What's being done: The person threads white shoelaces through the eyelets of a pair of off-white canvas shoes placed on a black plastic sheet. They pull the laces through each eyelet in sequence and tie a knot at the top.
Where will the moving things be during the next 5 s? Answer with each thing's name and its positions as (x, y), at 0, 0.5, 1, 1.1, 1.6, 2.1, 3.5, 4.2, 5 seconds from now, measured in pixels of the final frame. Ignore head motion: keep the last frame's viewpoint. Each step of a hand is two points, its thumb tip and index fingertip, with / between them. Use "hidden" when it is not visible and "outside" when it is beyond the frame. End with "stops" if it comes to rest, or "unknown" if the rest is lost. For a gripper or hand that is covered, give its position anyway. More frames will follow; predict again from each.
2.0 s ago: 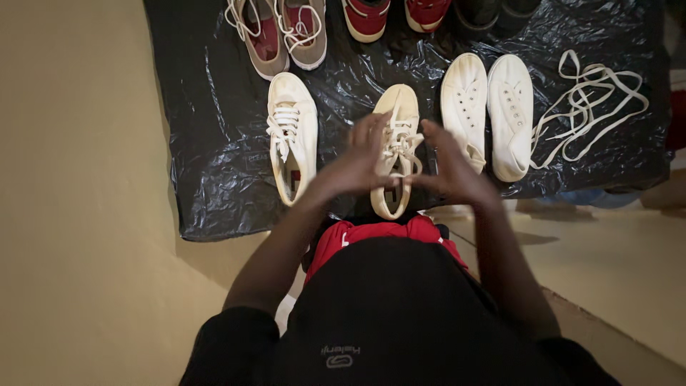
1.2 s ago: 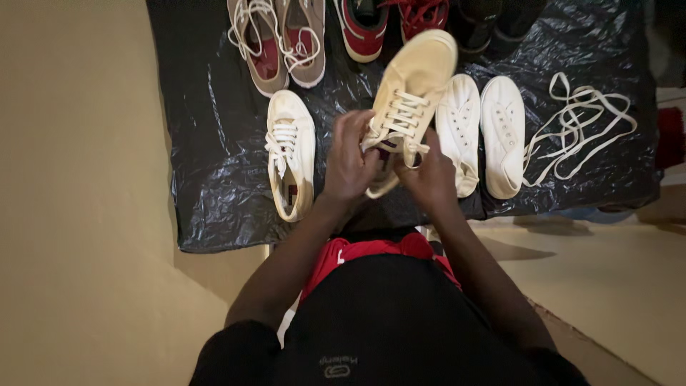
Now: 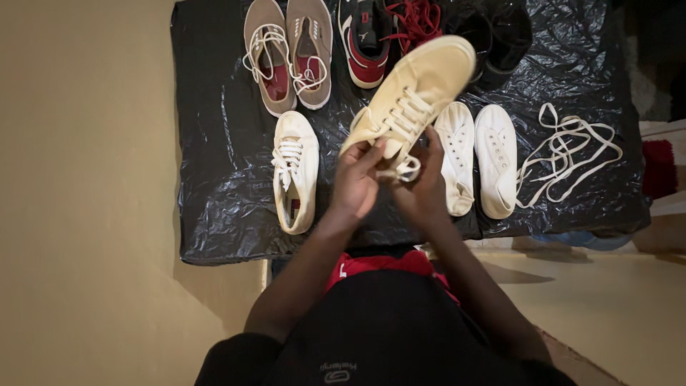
off-white canvas shoe: (408, 106) (390, 157) (382, 166) (382, 167) (375, 154) (375, 174) (390, 171) (394, 180) (395, 178)
white shoelace of the off-white shoe: (404, 121) (397, 167) (393, 173) (394, 174) (375, 153) (387, 170) (392, 162) (395, 168) (400, 166)
left hand: (379, 144)/(388, 137) (379, 169)/(386, 164) (372, 193)/(369, 187) (373, 195)/(373, 190) (366, 178)/(363, 181) (379, 193)/(374, 188) (371, 174)/(369, 141) (387, 197)/(382, 161) (377, 157)/(375, 142)
right hand: (387, 176)/(428, 131) (415, 186)/(414, 131) (407, 190)/(404, 140) (406, 188)/(402, 138) (388, 191)/(393, 171) (408, 179)/(402, 184) (393, 191)/(418, 163) (406, 206)/(424, 176) (434, 162)/(421, 170)

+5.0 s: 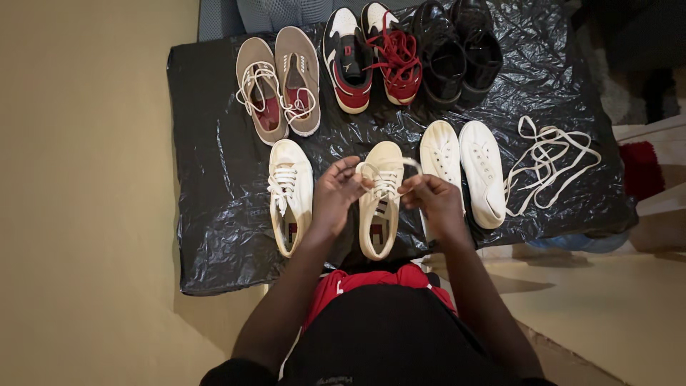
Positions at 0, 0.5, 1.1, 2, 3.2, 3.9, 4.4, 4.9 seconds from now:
left hand: (362, 177)/(360, 163) (377, 193)/(363, 160) (365, 205)/(362, 166) (357, 203)/(361, 183) (390, 171)/(398, 167) (369, 184)/(361, 185) (389, 202)/(389, 194) (385, 184)/(381, 179)
right hand: (416, 178)/(405, 186) (406, 166)/(419, 145) (394, 206)/(407, 186) (390, 205)/(400, 180) (386, 190)/(385, 144) (395, 183)/(391, 179) (398, 169)/(396, 162) (393, 178)/(397, 171)

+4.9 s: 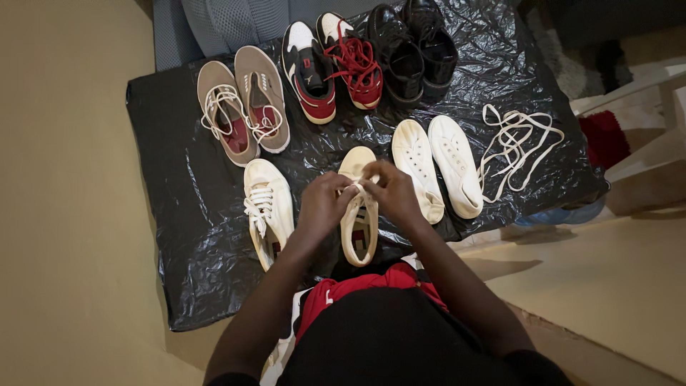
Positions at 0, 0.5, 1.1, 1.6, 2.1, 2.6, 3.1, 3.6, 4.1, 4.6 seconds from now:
left hand: (355, 190)/(350, 185) (362, 184)/(365, 194) (331, 208)/(330, 203) (342, 214)/(341, 203) (340, 198)/(344, 196) (356, 203)/(357, 198) (340, 218)/(338, 212) (341, 203)/(345, 197) (348, 193)/(353, 191) (355, 214)/(355, 205)
right hand: (362, 183)/(366, 174) (360, 199)/(366, 184) (390, 198)/(392, 195) (374, 208)/(375, 202) (397, 201)/(393, 199) (377, 196)/(375, 189) (378, 216)/(378, 210) (380, 210)/(381, 210) (376, 194)/(374, 189) (377, 200)/(375, 188)

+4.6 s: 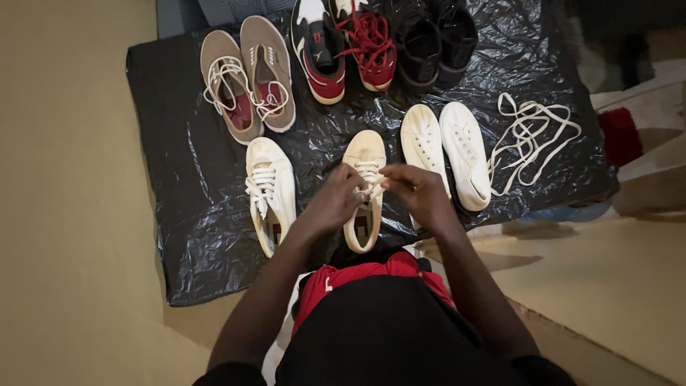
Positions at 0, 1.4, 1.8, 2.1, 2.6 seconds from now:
left hand: (363, 198)/(364, 189) (346, 188)/(349, 176) (349, 183)/(355, 178) (362, 180)/(368, 173) (366, 177)/(362, 169)

